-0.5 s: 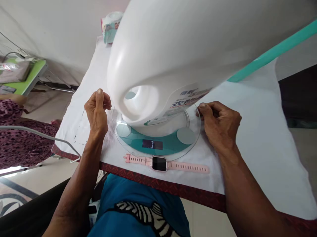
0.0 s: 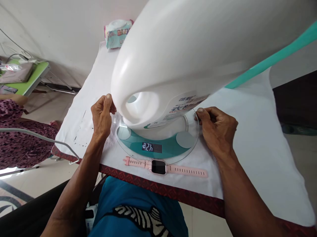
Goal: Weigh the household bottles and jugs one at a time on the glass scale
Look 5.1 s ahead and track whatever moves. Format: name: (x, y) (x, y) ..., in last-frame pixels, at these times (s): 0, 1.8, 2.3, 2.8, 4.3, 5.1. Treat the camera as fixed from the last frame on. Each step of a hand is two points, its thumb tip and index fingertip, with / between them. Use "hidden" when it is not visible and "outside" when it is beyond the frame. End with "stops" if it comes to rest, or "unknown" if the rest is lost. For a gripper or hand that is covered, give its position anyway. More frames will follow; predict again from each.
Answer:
white detergent jug: (193, 59) (107, 22) (108, 7) outside stops
dark olive pump bottle: hidden (163, 7) (163, 7) (163, 7) (170, 88) (174, 91)
left hand: (113, 95)/(113, 111) outside/(90, 22) outside/(97, 13) (174, 8)/outside (193, 121)/(173, 92) (108, 94)/(122, 92)

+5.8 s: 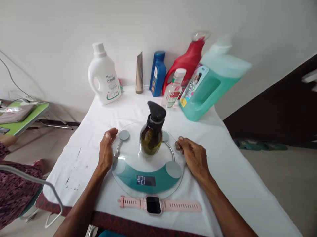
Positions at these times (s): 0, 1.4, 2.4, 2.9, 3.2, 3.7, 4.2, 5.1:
dark olive pump bottle: (152, 134) (107, 90) stops
beige squeeze tube: (140, 73) (140, 73) (140, 73) (140, 71) (142, 80) (149, 117) (148, 123) (148, 123)
left hand: (106, 133)/(116, 130) (117, 93)/(106, 88) (139, 84)/(125, 70) (141, 71)/(141, 74) unknown
right hand: (180, 136)/(179, 150) (186, 135)/(180, 148) (185, 135)/(185, 149) (184, 136)/(188, 150) (185, 135)/(184, 149) (182, 138)/(180, 150) (180, 140)/(178, 149) (179, 139)/(178, 148)

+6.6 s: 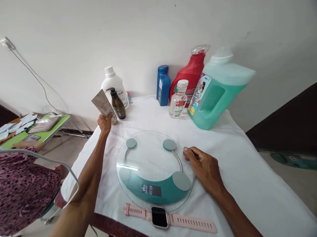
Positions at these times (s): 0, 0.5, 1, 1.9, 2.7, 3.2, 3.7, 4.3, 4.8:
clear bottle with white cap: (178, 100) (178, 100) (178, 100) hidden (141, 147) (168, 143) (168, 143) (168, 143) (161, 131)
left hand: (112, 113)/(109, 116) (114, 118)/(109, 114) (121, 132)/(120, 131) (124, 133)/(128, 138) (124, 134)/(126, 141) (125, 135)/(125, 143) (126, 135)/(127, 140) stops

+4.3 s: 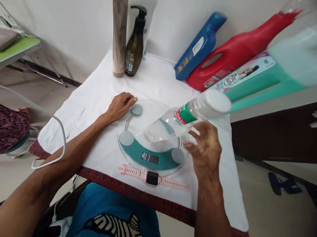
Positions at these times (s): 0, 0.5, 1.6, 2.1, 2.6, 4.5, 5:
clear bottle with white cap: (181, 118) (182, 103) (151, 53) stops
blue motor oil bottle: (199, 47) (199, 47) (199, 47) hidden hidden (197, 103) (188, 112)
left hand: (136, 98)/(133, 104) (134, 96)/(133, 103) (135, 93)/(135, 101) (136, 94)/(135, 101) (135, 96)/(133, 103) (138, 94)/(134, 99) (202, 128)/(198, 94)
right hand: (183, 138)/(194, 119) (160, 114)/(168, 106) (179, 47)/(199, 32) unknown

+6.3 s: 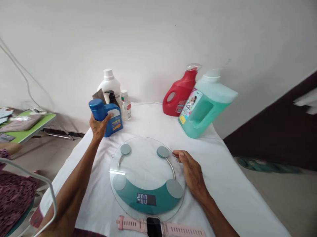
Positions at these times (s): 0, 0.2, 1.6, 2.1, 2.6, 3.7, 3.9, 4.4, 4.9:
large green detergent jug: (205, 105) (205, 105) hidden (160, 144) (158, 141) (158, 141) (158, 141) (159, 139) (162, 143)
left hand: (111, 114)/(102, 113) (112, 118)/(97, 114) (117, 141)/(117, 140) (118, 142)/(117, 141) (118, 144)/(117, 143) (120, 155)/(124, 145) (135, 177)/(128, 142) (145, 170)/(140, 144) (141, 174)/(139, 146)

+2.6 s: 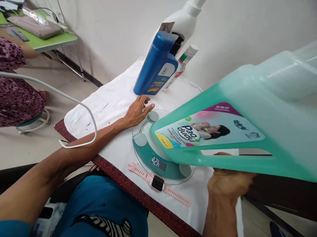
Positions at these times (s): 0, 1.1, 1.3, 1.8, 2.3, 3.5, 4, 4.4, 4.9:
large green detergent jug: (238, 125) (238, 125) (238, 125) (239, 123) (246, 129) (144, 65) (145, 64) (146, 63) (148, 61)
red detergent jug: (283, 85) (283, 85) (283, 85) (283, 85) (283, 85) (283, 85) (274, 86) (267, 87) (299, 115)
left hand: (154, 104)/(150, 102) (170, 116)/(167, 108) (183, 145)/(182, 107) (197, 143)/(197, 116) (199, 146)/(195, 117) (136, 70)/(128, 70) unknown

